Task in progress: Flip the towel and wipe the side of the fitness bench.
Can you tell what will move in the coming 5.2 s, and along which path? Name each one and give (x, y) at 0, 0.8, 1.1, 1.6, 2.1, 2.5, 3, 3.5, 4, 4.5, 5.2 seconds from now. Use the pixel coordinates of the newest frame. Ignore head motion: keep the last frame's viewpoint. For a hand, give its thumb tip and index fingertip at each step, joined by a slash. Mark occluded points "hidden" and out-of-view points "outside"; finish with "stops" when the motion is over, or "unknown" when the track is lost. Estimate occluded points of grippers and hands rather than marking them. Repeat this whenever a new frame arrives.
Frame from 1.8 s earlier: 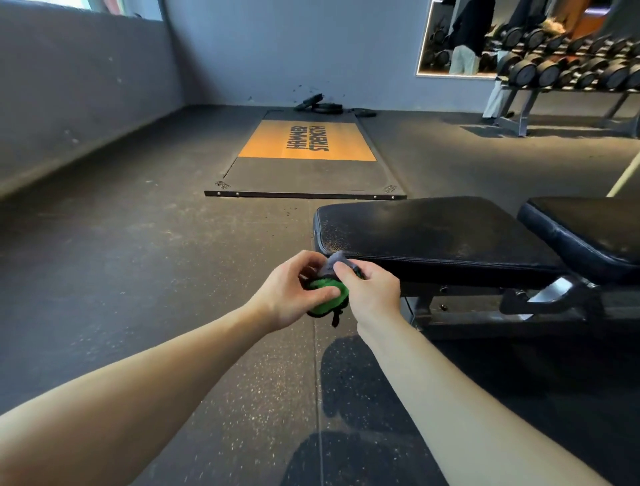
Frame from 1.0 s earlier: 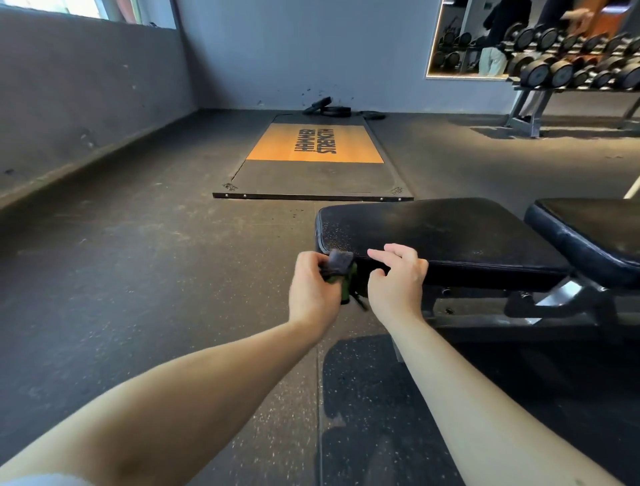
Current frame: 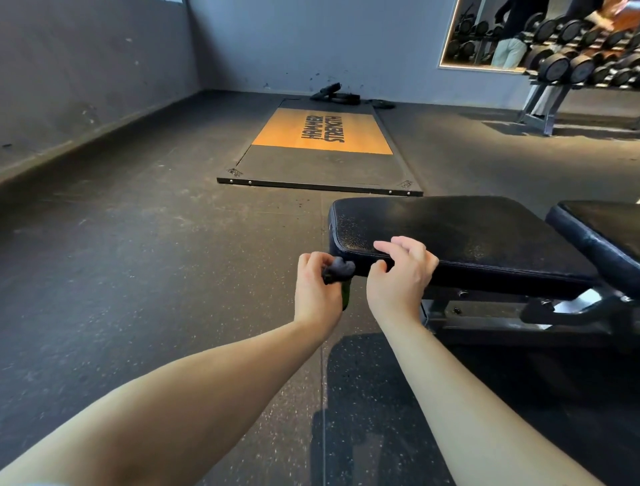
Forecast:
green and gray towel: (340, 276) (324, 224) (326, 248) (327, 247) (325, 232) (327, 207) (326, 260) hidden hidden hidden outside
left hand: (343, 275)/(340, 268) (319, 230)/(322, 221) (320, 251)/(325, 242) (319, 250)/(328, 239) (318, 236)/(326, 228) (319, 215)/(328, 205) (320, 249)/(323, 248) unknown
right hand: (383, 263)/(376, 244) (345, 254)/(345, 240) (345, 250)/(345, 239) (342, 249)/(345, 236) (341, 248)/(345, 236) (342, 249)/(346, 235) (369, 252)/(353, 238) unknown

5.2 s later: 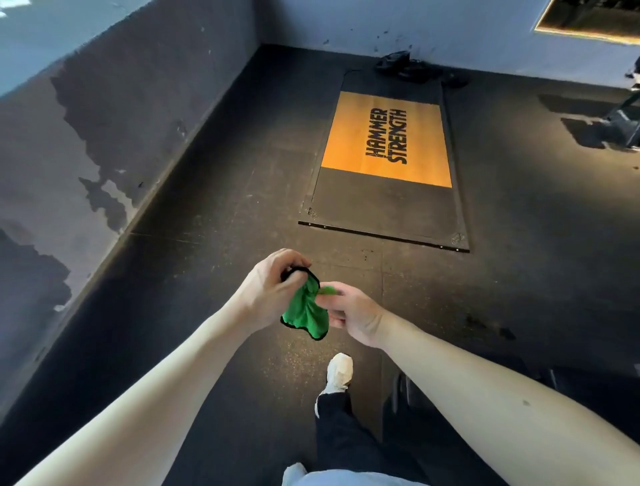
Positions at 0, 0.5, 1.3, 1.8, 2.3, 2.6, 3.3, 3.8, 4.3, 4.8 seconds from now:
green and gray towel: (304, 306) (347, 162) (386, 130) (443, 156) (536, 208) (560, 233) (617, 263) (565, 237) (532, 263) (460, 318)
left hand: (300, 272)/(310, 269) (339, 132)/(345, 139) (373, 123)/(372, 132) (443, 145)/(444, 151) (533, 181)/(547, 181) (560, 211)/(574, 214) outside (563, 229)/(574, 236) (536, 265)/(532, 269) (479, 316)/(473, 323)
right hand: (311, 303)/(309, 298) (362, 206)/(354, 187) (392, 121)/(392, 125) (460, 155)/(460, 156) (545, 224)/(545, 234) (573, 250)/(582, 269) (598, 266)/(598, 264) (544, 235)/(559, 241) (523, 264)/(519, 267) (457, 315)/(454, 320)

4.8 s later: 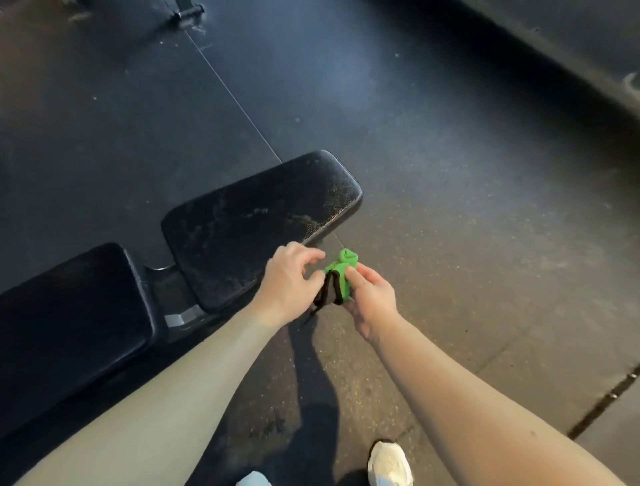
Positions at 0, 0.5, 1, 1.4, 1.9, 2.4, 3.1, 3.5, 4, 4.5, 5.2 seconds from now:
green and gray towel: (338, 279) (355, 224) (330, 236) (357, 213) (314, 218) (336, 219) (312, 249) (330, 237) (296, 263) (271, 288) (251, 300)
left hand: (321, 271)/(323, 253) (309, 241)/(306, 233) (301, 243)/(302, 237) (304, 244)/(305, 239) (287, 259)/(284, 255) (277, 265)/(277, 265) (274, 265)/(276, 265) (260, 275)/(260, 274) (230, 298)/(231, 297) (213, 314)/(208, 309) (208, 313)/(200, 310)
right hand: (347, 272)/(345, 268) (365, 217)/(369, 218) (328, 231)/(330, 224) (356, 211)/(359, 203) (315, 216)/(308, 211) (335, 220)/(335, 214) (310, 245)/(313, 245) (327, 232)/(330, 232) (295, 259)/(298, 259) (268, 284)/(273, 284) (250, 295)/(253, 294)

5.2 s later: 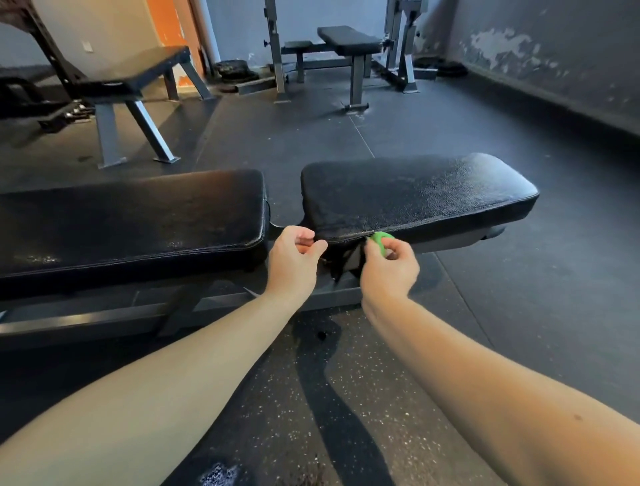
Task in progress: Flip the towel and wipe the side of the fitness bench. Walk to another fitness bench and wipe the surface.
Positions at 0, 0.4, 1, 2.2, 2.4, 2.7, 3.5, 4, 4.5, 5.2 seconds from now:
green and gray towel: (373, 248) (407, 235) (333, 285) (313, 251) (273, 251) (257, 263) (349, 48) hidden outside outside
left hand: (321, 240)/(313, 234) (322, 240)/(313, 234) (332, 279)/(328, 271) (288, 255)/(297, 240) (226, 248)/(227, 234) (200, 263)/(199, 236) (341, 17)/outside unknown
right hand: (375, 241)/(379, 239) (407, 228)/(414, 228) (344, 280)/(335, 265) (302, 250)/(310, 249) (273, 244)/(279, 234) (252, 263)/(259, 256) (370, 93)/(352, 104) unknown

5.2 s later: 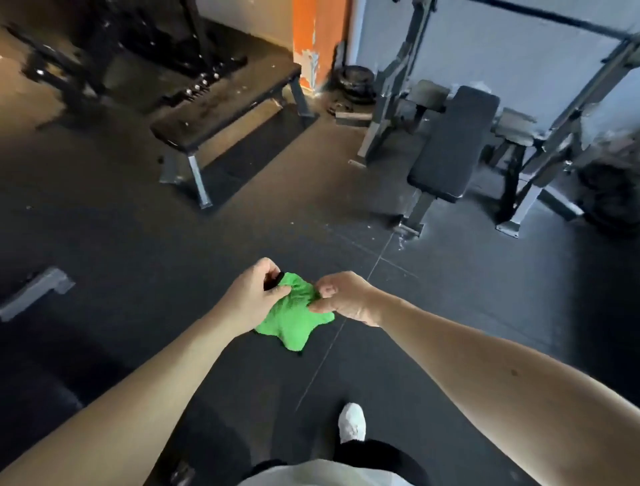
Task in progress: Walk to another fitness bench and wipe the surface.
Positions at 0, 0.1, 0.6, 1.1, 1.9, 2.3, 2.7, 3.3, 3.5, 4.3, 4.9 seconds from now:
green and gray towel: (294, 312) (285, 268) (171, 161) (103, 80) (162, 12) (243, 4) (278, 4) (281, 15) (283, 20) (294, 44) (292, 64)
left hand: (289, 287)/(278, 285) (272, 249)/(260, 249) (153, 168)/(163, 179) (89, 74)/(95, 86) (158, 10)/(154, 6) outside (270, 1)/(269, 1) (272, 16)/(273, 15) (274, 20)/(274, 18) (287, 55)/(284, 54) (286, 67)/(281, 64)
right hand: (313, 311)/(314, 301) (297, 267)/(304, 263) (160, 142)/(161, 139) (102, 65)/(102, 67) (174, 10)/(174, 6) (246, 5)/(256, 3) (283, 3)/outside (284, 12)/(286, 13) (288, 18)/(287, 17) (297, 49)/(299, 44) (291, 65)/(289, 61)

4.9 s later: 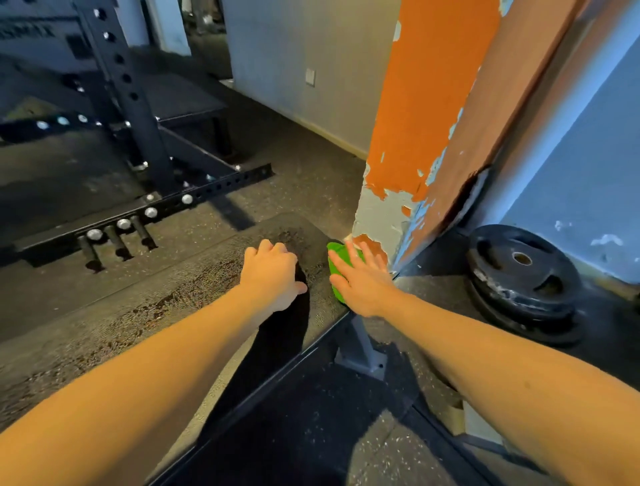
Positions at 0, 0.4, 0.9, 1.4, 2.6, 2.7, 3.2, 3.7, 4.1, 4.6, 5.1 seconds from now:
green and gray towel: (339, 266) (327, 305) (326, 297) (317, 258) (258, 219) (237, 235) (257, 226) (282, 273) (299, 291) (300, 304) (274, 318)
left hand: (308, 284)/(294, 262) (300, 286)/(285, 266) (295, 287)/(288, 261) (270, 281)/(239, 258) (254, 285)/(227, 266) (254, 285)/(228, 264) (253, 283)/(224, 266) (263, 313)/(237, 293) (263, 314)/(238, 296) (262, 314)/(239, 298) (248, 320)/(240, 297)
right hand: (332, 272)/(330, 249) (331, 307)/(322, 279) (325, 298)/(321, 272) (320, 263)/(315, 241) (264, 226)/(260, 219) (251, 242)/(237, 228) (262, 237)/(254, 220) (290, 288)/(283, 263) (307, 308)/(303, 280) (301, 325)/(294, 295) (283, 337)/(274, 313)

